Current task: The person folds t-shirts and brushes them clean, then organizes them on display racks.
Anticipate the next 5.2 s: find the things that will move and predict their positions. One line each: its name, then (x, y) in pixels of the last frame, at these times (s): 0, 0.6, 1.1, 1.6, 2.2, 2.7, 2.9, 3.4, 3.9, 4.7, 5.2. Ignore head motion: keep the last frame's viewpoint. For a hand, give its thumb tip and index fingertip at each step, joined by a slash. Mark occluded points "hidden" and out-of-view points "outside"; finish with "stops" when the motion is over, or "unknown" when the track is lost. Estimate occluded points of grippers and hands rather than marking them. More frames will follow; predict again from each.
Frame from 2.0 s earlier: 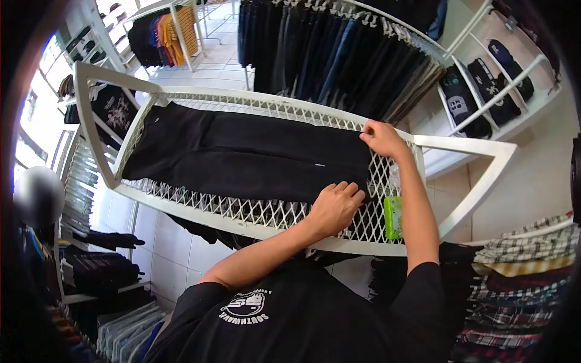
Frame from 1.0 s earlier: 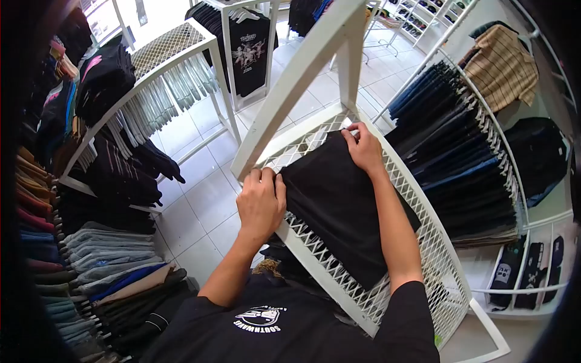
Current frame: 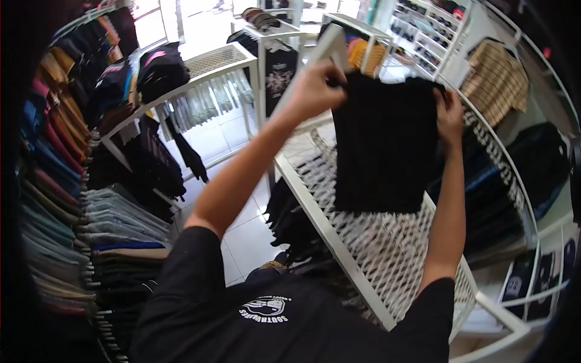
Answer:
black t-shirt with colorful script print: (383, 145) (358, 195) (354, 192) (342, 194) (339, 190) (334, 199) (331, 206) (304, 211) (186, 177) (162, 85) (167, 68)
left hand: (340, 96)/(339, 84) (322, 246)/(324, 228) (326, 222)/(307, 210) (297, 189)/(285, 184) (295, 202)/(300, 199) (315, 219)/(308, 210) (307, 212)/(298, 201) (265, 202)/(260, 184) (141, 167)/(147, 157) (129, 74)/(132, 69) (146, 68)/(140, 72)
right hand: (434, 91)/(437, 91) (406, 237)/(406, 226) (387, 202)/(397, 200) (374, 211)/(384, 220) (398, 204)/(403, 202) (361, 183)/(370, 174) (357, 187)/(366, 178) (318, 190)/(318, 184) (179, 151)/(183, 141) (159, 57)/(163, 51) (171, 50)/(181, 52)

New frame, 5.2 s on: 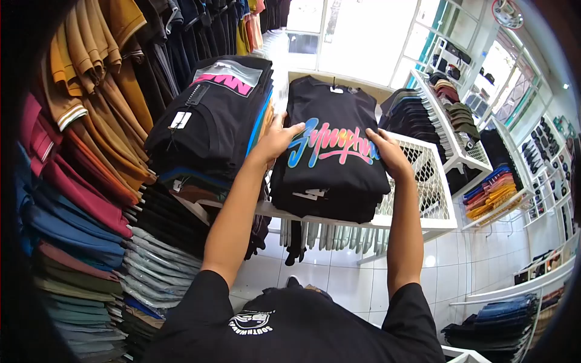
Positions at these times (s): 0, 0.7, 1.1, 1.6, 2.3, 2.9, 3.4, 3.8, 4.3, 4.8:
left hand: (302, 126)/(284, 113) (298, 125)/(279, 107) (298, 146)/(289, 130) (326, 133)/(323, 114) (329, 98)/(320, 86) (321, 139)/(317, 122) (282, 265)/(283, 248) (287, 246)/(293, 234) (291, 236)/(296, 223) (280, 235)/(284, 223)
right hand: (367, 130)/(374, 131) (370, 131)/(375, 132) (369, 153)/(375, 143) (366, 139)/(375, 124) (338, 101)/(351, 94) (348, 148)/(356, 132) (300, 255)/(303, 248) (301, 241)/(303, 234) (299, 236)/(302, 231) (290, 232)/(292, 227)

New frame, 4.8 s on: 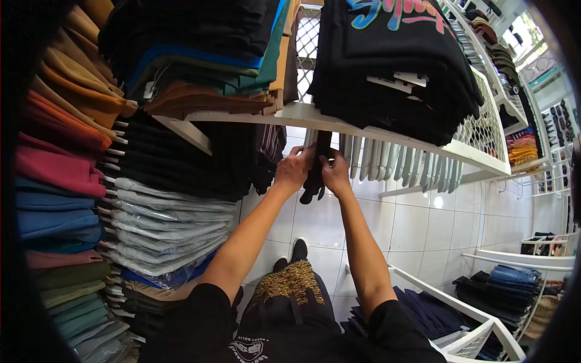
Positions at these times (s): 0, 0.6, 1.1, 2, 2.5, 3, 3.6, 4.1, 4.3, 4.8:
black t-shirt on white hanger: (318, 165) (322, 180) (323, 189) outside outside outside outside outside outside outside
left hand: (308, 160)/(314, 144) (319, 167)/(315, 156) (320, 176)/(314, 167) outside outside unknown
right hand: (322, 156)/(324, 149) (325, 166)/(331, 159) (330, 222)/(333, 217) outside outside outside outside outside outside outside

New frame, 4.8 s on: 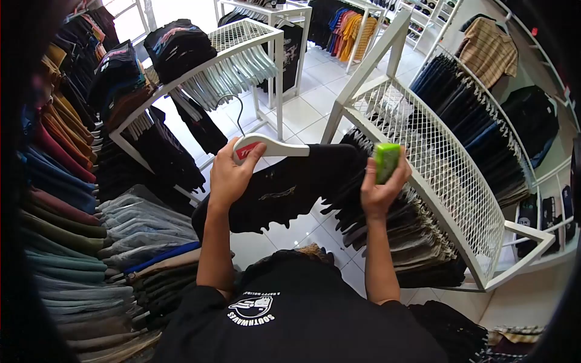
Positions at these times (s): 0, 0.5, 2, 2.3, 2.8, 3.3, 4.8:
black t-shirt on white hanger: (277, 186) (264, 176) (249, 200) (252, 187) (231, 179) (233, 179) (255, 185)
green clothes brush: (386, 162) (290, 170) (299, 147) (336, 132) (336, 125) (339, 125) (338, 131)
left hand: (264, 147)/(255, 148) (245, 130)/(243, 136) (252, 173)/(255, 159) (228, 182)/(240, 159) (230, 182)/(248, 163) (237, 188)/(252, 171) (234, 163)/(233, 156)
right hand: (372, 160)/(403, 148) (280, 180)/(304, 154) (295, 152)/(309, 125) (327, 132)/(341, 116) (325, 126)/(340, 108) (330, 127)/(345, 110) (327, 132)/(350, 123)

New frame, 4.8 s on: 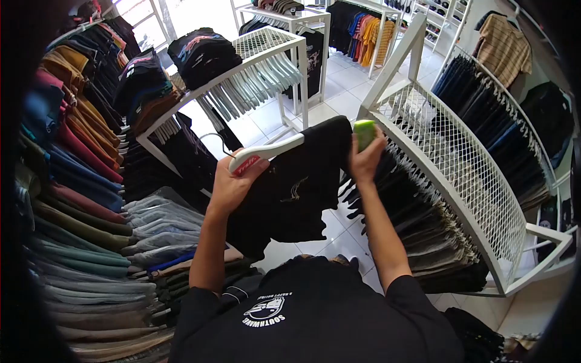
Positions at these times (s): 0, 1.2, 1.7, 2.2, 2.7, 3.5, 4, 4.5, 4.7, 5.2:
black t-shirt on white hanger: (286, 186) (295, 198) (290, 172) (286, 164) (283, 176) (290, 192) (285, 198) (264, 203) (264, 196) (267, 200)
green clothes brush: (364, 134) (335, 182) (305, 208) (296, 195) (368, 133) (354, 147) (356, 153) (335, 150) (353, 147) (351, 153)
left hand: (267, 165)/(265, 158) (286, 142)/(269, 138) (277, 127)/(280, 137) (272, 121)/(275, 132) (240, 141)/(246, 155) (274, 168)/(269, 164) (267, 188)/(261, 183) (256, 202)/(268, 186) (258, 208)/(268, 193) (263, 212)/(272, 199)
right hand: (354, 136)/(376, 127) (321, 207)/(323, 173) (299, 224)/(297, 193) (290, 207)/(299, 180) (358, 132)/(383, 123) (343, 149)/(365, 132) (346, 153)/(367, 137) (329, 156)/(338, 131) (347, 148)/(357, 131) (346, 158)/(353, 137)

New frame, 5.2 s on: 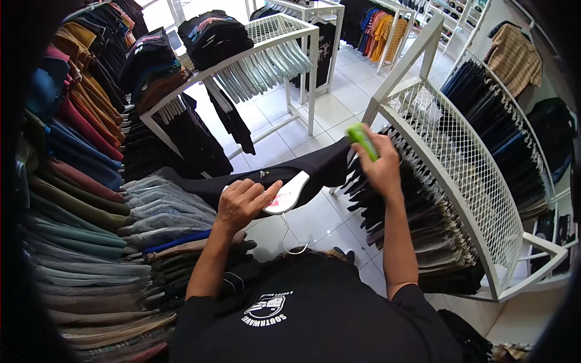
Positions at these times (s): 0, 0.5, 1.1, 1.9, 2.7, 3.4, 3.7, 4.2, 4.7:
black t-shirt on white hanger: (274, 183) (300, 181) (297, 184) (380, 201) (449, 291) (421, 254) (357, 222) (278, 184) (372, 193)
green clothes brush: (362, 142) (370, 147) (402, 138) (434, 213) (509, 272) (507, 268) stops
left hand: (269, 196)/(280, 182) (263, 155)/(262, 158) (240, 143)/(254, 162) (353, 175)/(348, 189) (459, 279)/(459, 269) (432, 222)/(431, 208) (381, 190)/(364, 181) (311, 147)/(305, 140) (388, 153)/(387, 139)
right hand: (357, 147)/(366, 126) (359, 150)/(383, 133) (388, 137)/(413, 130) (428, 212)/(446, 209) (503, 273)/(514, 273) (446, 257)/(447, 247) (377, 219)/(381, 211) (369, 158)/(381, 137) (433, 195)/(444, 188)

